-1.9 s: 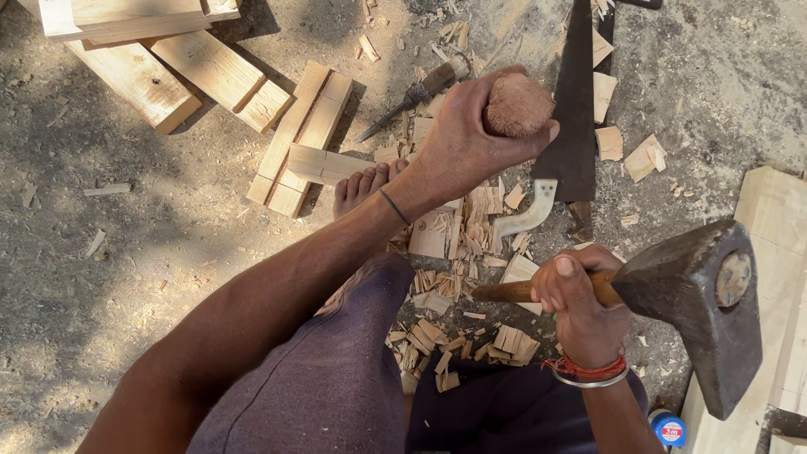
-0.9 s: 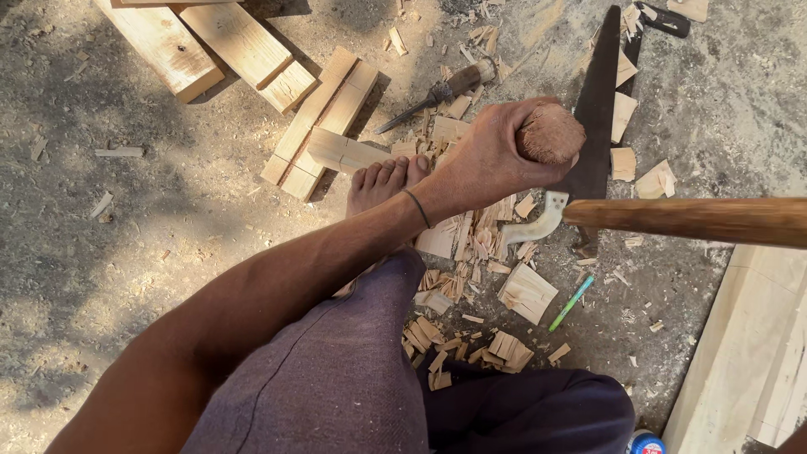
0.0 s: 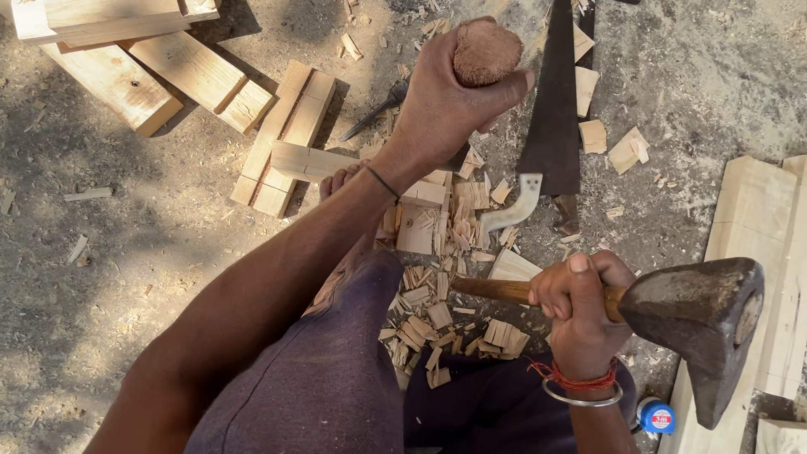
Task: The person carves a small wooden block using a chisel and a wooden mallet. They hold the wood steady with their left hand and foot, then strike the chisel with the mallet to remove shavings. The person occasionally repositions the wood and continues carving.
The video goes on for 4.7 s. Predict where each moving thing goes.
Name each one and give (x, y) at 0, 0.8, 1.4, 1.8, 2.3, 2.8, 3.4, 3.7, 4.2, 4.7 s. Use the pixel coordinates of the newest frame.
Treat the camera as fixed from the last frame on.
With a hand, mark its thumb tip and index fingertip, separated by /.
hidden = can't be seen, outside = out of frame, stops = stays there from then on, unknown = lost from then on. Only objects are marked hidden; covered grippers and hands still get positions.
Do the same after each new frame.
chisel with thick round wooden handle: (480, 68) (472, 89) (512, 111) (511, 107) (501, 101) (489, 118) (487, 124) (493, 120) (539, 165) (486, 77)
iron adze hammer with wooden handle: (649, 309) (635, 299) (643, 296) (648, 303) (641, 268) (596, 132) (683, 107) (619, 225) (632, 299) (645, 308)
left hand: (524, 93)/(508, 76) (515, 109)/(496, 94) (545, 137)/(527, 86) (541, 137)/(527, 94) (531, 137)/(522, 88) (518, 149)/(499, 79) (515, 150)/(505, 107) (526, 148)/(512, 111) (557, 192)/(551, 147) (505, 110)/(493, 72)
right hand: (582, 259)/(579, 292) (569, 249)/(566, 282) (578, 247)/(573, 280) (585, 255)/(575, 287) (578, 224)/(585, 258) (561, 151)/(579, 196) (567, 121)/(594, 185) (565, 166)/(594, 212) (579, 254)/(581, 272) (592, 260)/(588, 278)

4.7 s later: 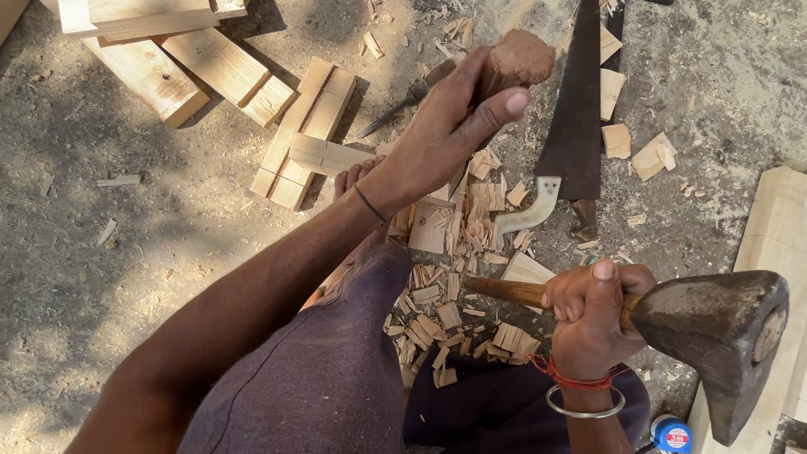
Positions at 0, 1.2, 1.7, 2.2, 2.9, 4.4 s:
chisel with thick round wooden handle: (504, 76) (503, 117) (520, 129) (486, 149) (496, 166) (475, 120)
iron adze hammer with wooden handle: (662, 318) (661, 311) (688, 292) (656, 178) (687, 292) (661, 328)
left hand: (522, 109)/(512, 71) (546, 152)/(529, 126) (550, 165)/(545, 126) (517, 186)/(511, 160) (517, 201)/(520, 162) (513, 157)/(499, 129)
right hand: (608, 266)/(603, 284) (605, 258)/(598, 281) (715, 252)/(677, 292) (627, 191)/(618, 241) (705, 239)/(710, 268) (584, 273)/(575, 301)

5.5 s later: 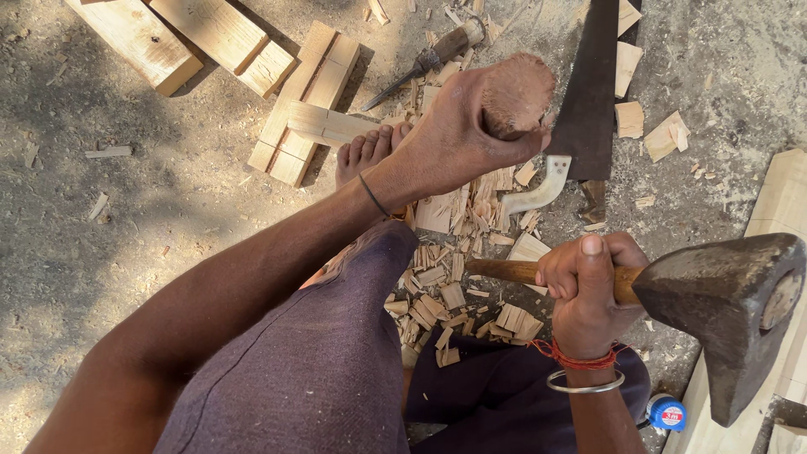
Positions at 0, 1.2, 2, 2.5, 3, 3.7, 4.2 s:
chisel with thick round wooden handle: (512, 101) (501, 122) (500, 120) (495, 121) (490, 158) (455, 5) (293, 124)
iron adze hammer with wooden handle: (668, 290) (610, 152) (727, 219) (734, 161) (631, 280) (646, 274) (641, 274)
small wooden block with pencil lines and tenon: (357, 127) (357, 127) (357, 127) (357, 127) (357, 127) (357, 127) (417, 151)
left hand: (545, 139)/(532, 118) (539, 160)/(540, 123) (526, 158)/(522, 132) (520, 162)/(516, 142) (522, 196)/(527, 164) (478, 55)/(464, 34) (334, 125)/(330, 123)
right hand: (596, 240)/(586, 271) (600, 191)/(613, 214) (659, 178)/(640, 238) (592, 140)/(594, 210) (562, 239)/(563, 261) (574, 235)/(568, 261) (569, 234)/(563, 262)

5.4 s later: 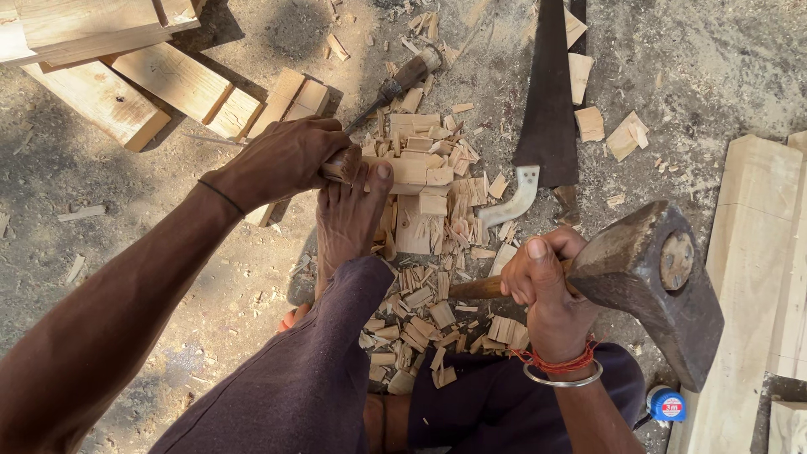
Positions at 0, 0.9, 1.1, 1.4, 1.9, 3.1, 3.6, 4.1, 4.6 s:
chisel with thick round wooden handle: (296, 155) (359, 47) (434, 76) (474, 99) (510, 121) (476, 165) (490, 118) (480, 122) (507, 138)
iron adze hammer with wooden handle: (605, 275) (607, 266) (611, 265) (608, 272) (611, 273) (604, 204) (637, 316) stops
small wooden block with pencil lines and tenon: (393, 173) (334, 163) stops
left hand: (337, 182)/(345, 155) (423, 78)/(400, 61) (497, 95)/(467, 103) (515, 135)/(492, 111) (545, 165)/(528, 151) (505, 201)/(504, 163) (522, 160)/(509, 141) (508, 163)/(492, 133) (524, 179)/(514, 157)
right hand: (539, 242)/(534, 266) (542, 234)/(540, 259) (541, 236)/(539, 258) (542, 238)/(541, 262) (542, 237)/(541, 254) (565, 230)/(574, 260) (570, 268)/(569, 279) (571, 276)/(563, 290) (577, 273)/(569, 285)

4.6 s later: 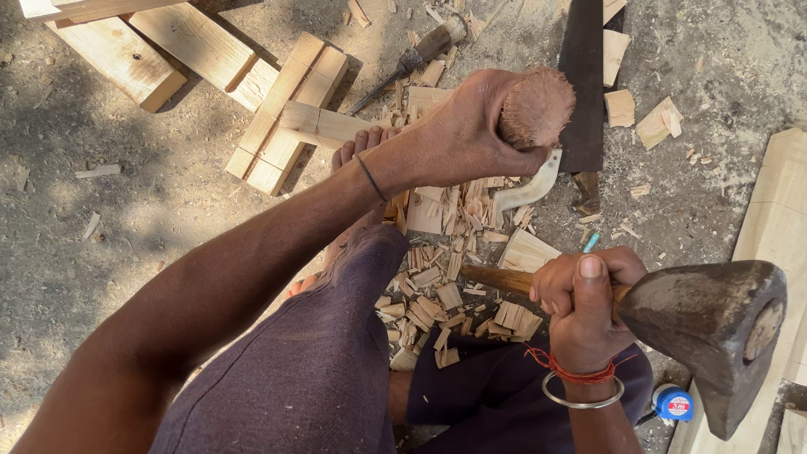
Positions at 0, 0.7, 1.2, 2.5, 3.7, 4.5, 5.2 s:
chisel with thick round wooden handle: (531, 112) (527, 102) (501, 118) (448, 66) (491, 160) (465, 134) (485, 118)
iron adze hammer with wooden handle: (656, 313) (670, 277) (626, 156) (675, 244) (657, 293) (591, 178) (719, 193)
left hand: (546, 158)/(536, 134) (544, 151)/(536, 126) (528, 172)/(532, 145) (508, 121)/(483, 102) (499, 213)/(522, 142) (504, 181)/(508, 144) (499, 164)/(489, 108)
right hand: (595, 260)/(585, 273) (601, 235)/(600, 261) (586, 186)/(597, 224) (593, 220)/(590, 238) (585, 257)/(586, 267) (549, 198)/(570, 239) (633, 167)/(629, 230)

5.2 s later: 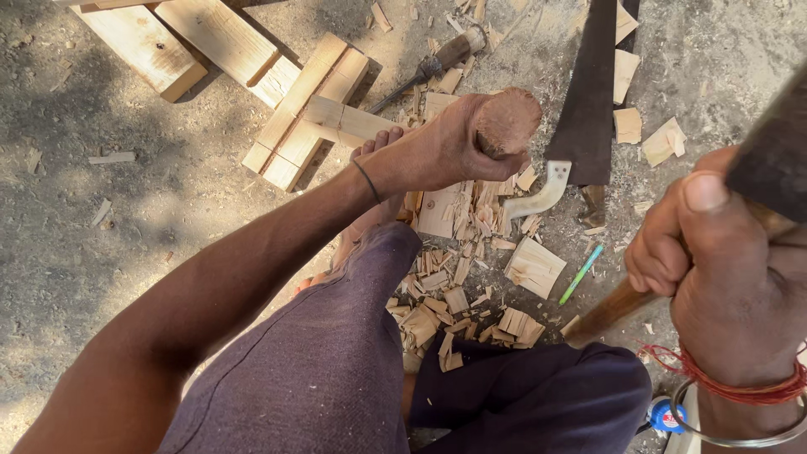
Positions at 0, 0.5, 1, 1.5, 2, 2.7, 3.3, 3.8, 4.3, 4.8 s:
chisel with thick round wooden handle: (504, 126) (540, 137) (525, 149) (518, 134) (510, 141) (507, 148) (502, 141) (504, 146) (497, 159) (479, 170)
iron adze hammer with wooden handle: (750, 208) (643, 191) (711, 246) (714, 218) (723, 205) (678, 217) (676, 225) (633, 222) (639, 242) (568, 214)
left hand: (517, 172)/(508, 117) (538, 179)/(537, 157) (533, 195)/(544, 157) (530, 173)/(523, 160) (522, 176)/(518, 156) (523, 188)/(526, 161) (513, 178)/(509, 165) (509, 190)/(516, 155) (501, 203)/(515, 159) (498, 207)/(514, 164)
right hand: (667, 179)/(656, 240) (587, 203)/(591, 265) (613, 215)/(603, 243) (608, 194)/(600, 253) (630, 184)/(621, 252) (608, 221)/(607, 272) (581, 220)/(581, 270) (560, 233)/(564, 285) (556, 232)/(555, 239) (523, 229)/(528, 223)

